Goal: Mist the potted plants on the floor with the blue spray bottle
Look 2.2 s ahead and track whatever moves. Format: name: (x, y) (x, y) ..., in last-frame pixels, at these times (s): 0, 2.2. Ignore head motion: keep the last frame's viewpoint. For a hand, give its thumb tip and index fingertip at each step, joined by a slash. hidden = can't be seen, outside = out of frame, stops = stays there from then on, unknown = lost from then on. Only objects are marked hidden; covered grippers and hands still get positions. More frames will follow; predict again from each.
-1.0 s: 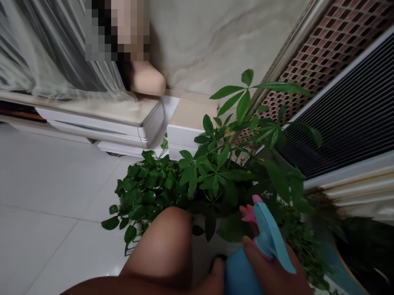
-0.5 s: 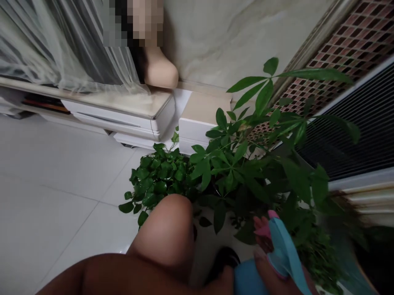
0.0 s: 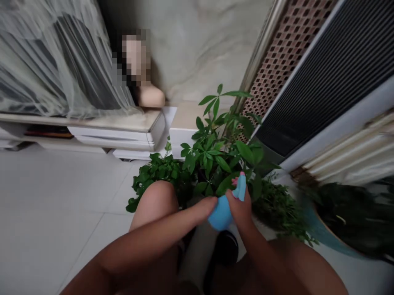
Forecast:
blue spray bottle with pink nozzle: (225, 208) (238, 216)
left hand: (215, 194)/(219, 201) (224, 161)/(223, 160)
right hand: (228, 189)/(235, 177) (235, 195)/(237, 182)

